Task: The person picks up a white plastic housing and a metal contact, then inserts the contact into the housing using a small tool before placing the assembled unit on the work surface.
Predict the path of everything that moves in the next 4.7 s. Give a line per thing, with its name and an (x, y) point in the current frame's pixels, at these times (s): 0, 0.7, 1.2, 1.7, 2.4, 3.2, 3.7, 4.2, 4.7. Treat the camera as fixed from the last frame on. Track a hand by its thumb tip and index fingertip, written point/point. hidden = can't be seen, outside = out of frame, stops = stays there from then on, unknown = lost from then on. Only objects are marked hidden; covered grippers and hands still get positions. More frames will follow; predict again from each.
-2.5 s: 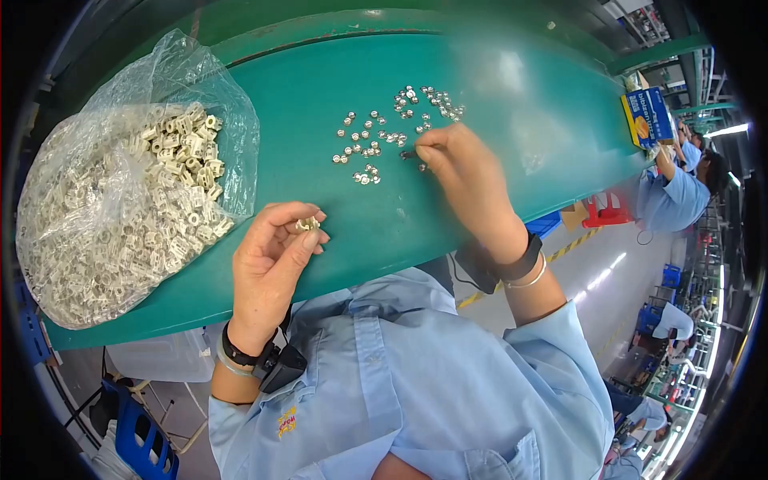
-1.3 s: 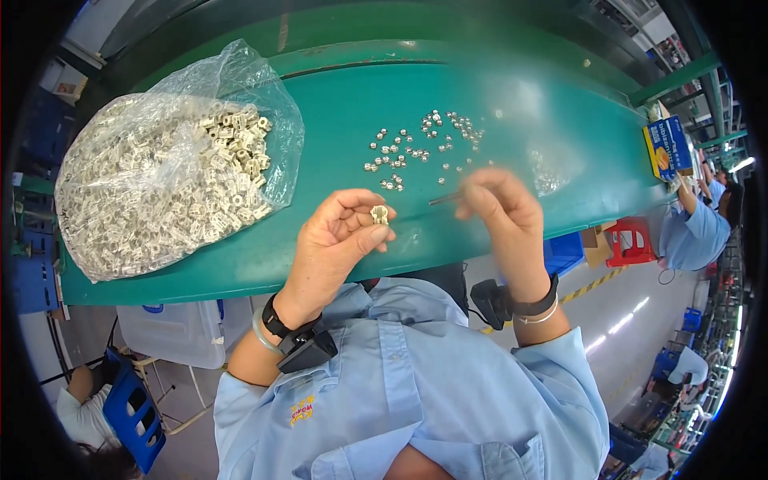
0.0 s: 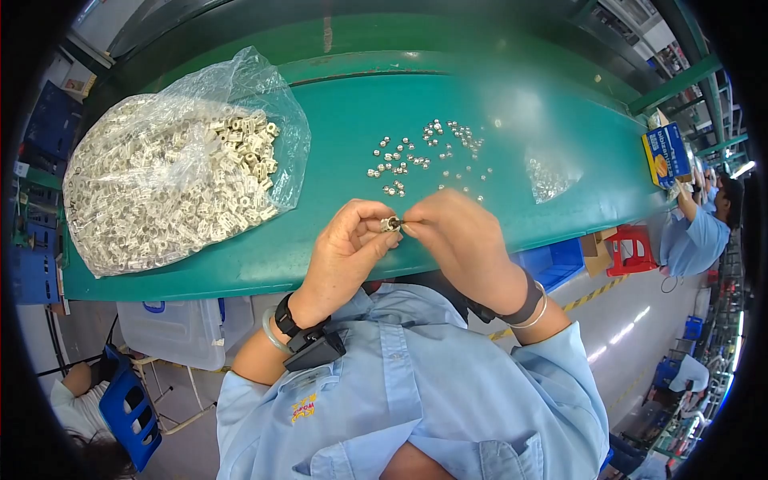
thin dark metal tool: (401, 223) (405, 222) (405, 223) (401, 230) (430, 219) (423, 230) (427, 224) (426, 198) (404, 183)
white plastic housing: (390, 223) (392, 226) (393, 228) (392, 231) (379, 99) (415, 25) stops
white plastic housing: hidden hidden hidden hidden hidden hidden hidden (317, 193) (351, 223)
left hand: (392, 237)/(390, 215) (394, 241)/(393, 218) (394, 242)/(393, 219) (393, 245)/(391, 221) (369, 117)/(364, 99) (372, 18)/(373, 6) (262, 170)/(267, 157) (313, 203)/(320, 178) (350, 229)/(355, 207)
right hand: (413, 230)/(414, 218) (417, 229)/(418, 217) (417, 225)/(417, 214) (408, 235)/(410, 223) (444, 222)/(448, 215) (433, 239)/(435, 229) (443, 226)/(444, 221) (444, 198)/(441, 191) (416, 185)/(415, 176)

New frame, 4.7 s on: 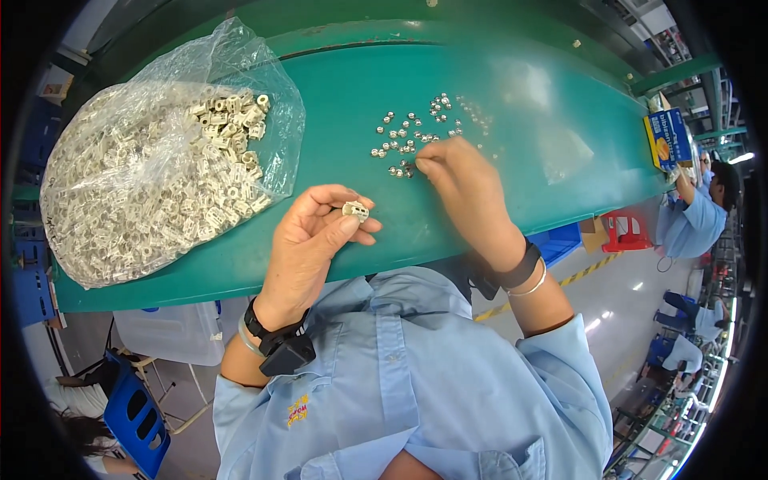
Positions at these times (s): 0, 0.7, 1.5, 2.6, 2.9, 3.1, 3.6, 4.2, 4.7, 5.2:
thin dark metal tool: (412, 163) (435, 180) (453, 168) (477, 181) (462, 189) (454, 189) (452, 189) (457, 189) (430, 205) (421, 204)
white plastic housing: (355, 211) (373, 204) (385, 193) hidden hidden (378, 207) (362, 206) (382, 208) (400, 205) (403, 206)
small round metal contact: (404, 164) (422, 182) hidden hidden (435, 199) stops
small round metal contact: hidden hidden hidden hidden hidden (452, 188) (450, 188) (450, 190) (420, 209) (409, 205)
left hand: (355, 218)/(359, 192) (375, 217)/(375, 187) (405, 204)/(403, 177) (406, 217)/(421, 203) (403, 215)/(416, 199) (393, 212)/(399, 195) (375, 217)/(376, 192) (388, 223)/(386, 190) (402, 223)/(399, 192) (404, 222)/(403, 195)
right hand: (424, 165)/(424, 155) (458, 176)/(453, 166) (477, 157)/(466, 152) (500, 173)/(489, 168) (473, 188)/(475, 179) (463, 192)/(465, 182) (463, 185)/(463, 178) (473, 186)/(471, 178) (450, 200)/(450, 192) (437, 201)/(437, 189)

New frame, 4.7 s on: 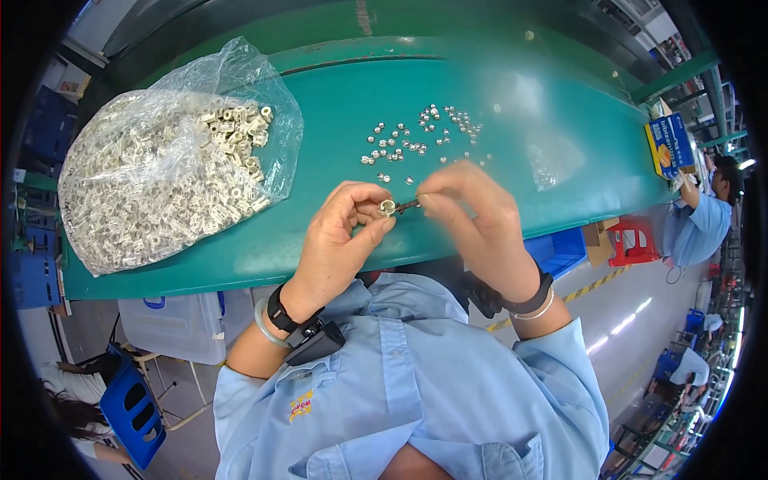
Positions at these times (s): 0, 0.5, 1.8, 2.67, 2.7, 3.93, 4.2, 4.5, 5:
thin dark metal tool: (408, 205) (401, 205) (393, 206) hidden hidden (414, 220) (426, 214) (421, 219) (431, 213)
white plastic housing: (386, 208) (389, 209) (387, 209) (387, 213) (387, 214) (360, 23) hidden hidden hidden
left hand: (388, 225)/(385, 196) (391, 225)/(389, 198) (391, 222)/(386, 199) (390, 225)/(389, 199) (391, 225)/(388, 199) (363, 28)/(360, 20) (374, 12)/outside (260, 142)/(266, 132) (271, 142)/(280, 127)
right hand: (427, 201)/(427, 193) (416, 202)/(416, 191) (404, 207)/(407, 199) (399, 213)/(402, 205) (400, 214)/(402, 207) (422, 232)/(429, 220) (433, 223)/(442, 210) (431, 223)/(438, 213) (444, 212)/(447, 208)

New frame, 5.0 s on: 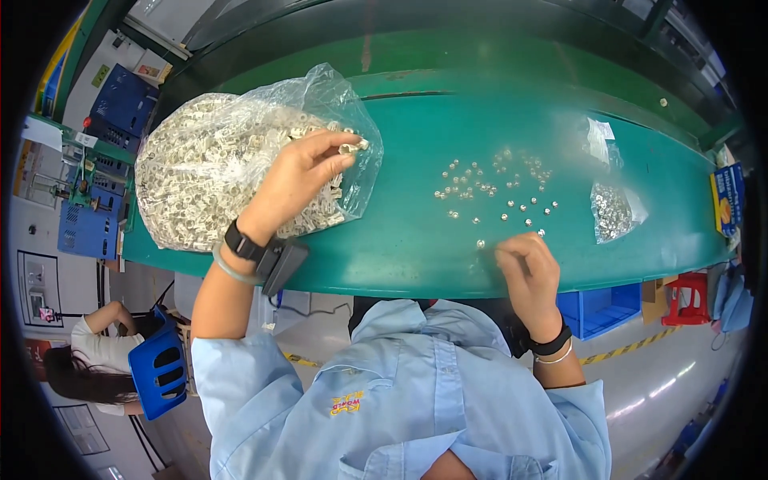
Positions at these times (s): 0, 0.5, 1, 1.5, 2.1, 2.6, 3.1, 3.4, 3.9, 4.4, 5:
thin dark metal tool: (490, 252) (491, 237) (483, 240) (482, 239) (464, 250) (458, 250) (455, 248) (468, 244) (491, 237) (477, 257) (488, 254)
white plastic housing: (350, 148) (397, 219) (416, 241) (427, 243) (453, 248) (451, 249) (451, 249) (450, 251) (449, 225) (454, 47) (468, 50)
small round metal contact: (480, 244) (480, 244) (479, 241) (479, 240) (455, 251) (453, 250) (452, 240) (451, 234) (450, 225) hidden hidden
left hand: (349, 163)/(358, 150) (391, 229)/(403, 207) (420, 256)/(421, 231) (430, 259)/(433, 230) (452, 265)/(455, 238) (452, 264)/(454, 239) (452, 263)/(454, 237) (454, 264)/(454, 239) (448, 237)/(450, 212) (452, 56)/(450, 47) (416, 79)/(421, 70)
right hand: (502, 253)/(505, 250) (507, 239)/(507, 235) (494, 242)/(496, 234) (493, 241)/(495, 232) (476, 251)/(483, 242) (467, 250)/(477, 243) (461, 250)/(476, 245) (458, 254)/(466, 246) (497, 246)/(507, 239) (480, 264)/(487, 255) (497, 258)/(501, 253)

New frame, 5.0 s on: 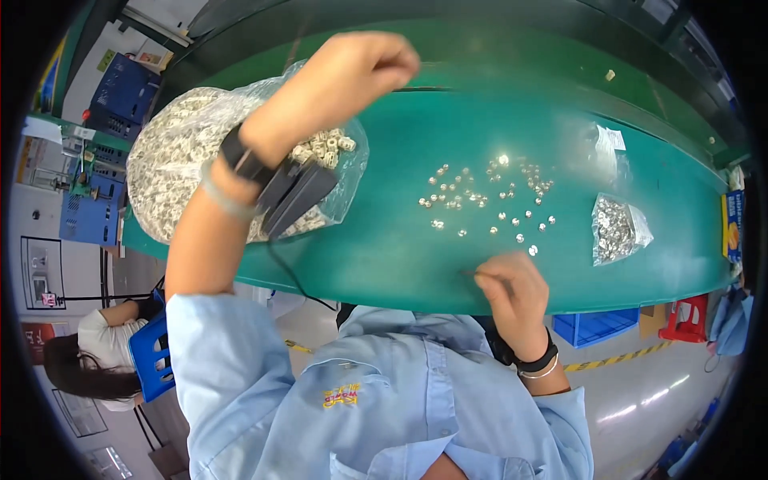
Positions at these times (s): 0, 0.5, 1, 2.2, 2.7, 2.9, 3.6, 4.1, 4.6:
thin dark metal tool: (468, 274) (474, 263) (503, 223) (487, 252) (440, 273) (441, 268) (448, 266) (443, 271) (431, 277)
white plastic housing: (505, 52) (590, 103) stops
white plastic housing: hidden (339, 138) (361, 247) (393, 255) (402, 257) (403, 256) (405, 256) (413, 265) (416, 268)
small round metal contact: hidden hidden hidden (476, 253) (426, 273) (428, 269) (434, 267) (430, 271) (421, 277)
left hand: (396, 79)/(403, 68) (333, 141)/(339, 131) (351, 253)/(359, 231) (383, 258)/(397, 236) (381, 243)/(411, 246) (384, 241)/(414, 243) (387, 252)/(407, 236) (403, 274)/(420, 248) (406, 277)/(416, 250)
right hand: (478, 278)/(482, 274) (492, 261)/(493, 258) (515, 228)/(519, 219) (505, 252)/(506, 243) (466, 272)/(462, 265) (469, 268)/(463, 261) (473, 267)/(469, 258) (460, 270)/(466, 265) (449, 279)/(454, 272)

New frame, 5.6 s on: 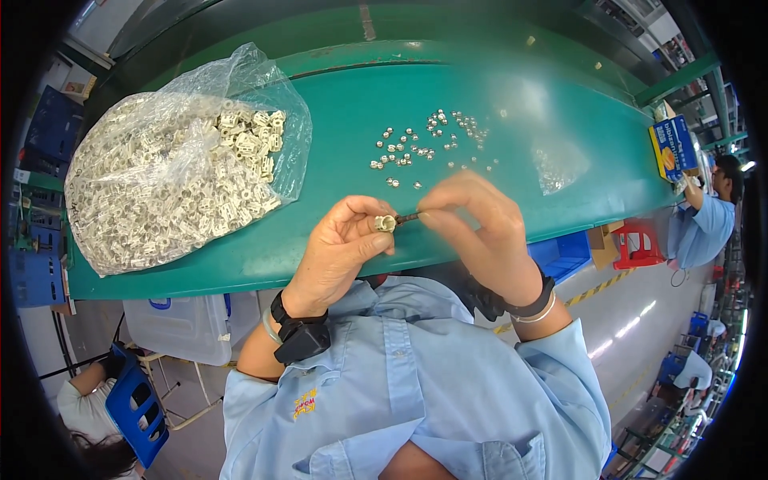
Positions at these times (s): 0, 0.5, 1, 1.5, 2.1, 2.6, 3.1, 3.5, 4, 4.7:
thin dark metal tool: (408, 217) (400, 222) (397, 223) (396, 223) (401, 225) (395, 228) (409, 226) (400, 238) (389, 228) (409, 240)
right hand: (425, 221)/(429, 208) (417, 224)/(418, 212) (412, 228)/(413, 216) (405, 230)/(405, 218) (414, 234)/(416, 221) (405, 239)/(405, 227) (424, 239)/(428, 225) (412, 253)/(414, 238) (397, 245)/(398, 226) (417, 260)/(425, 244)

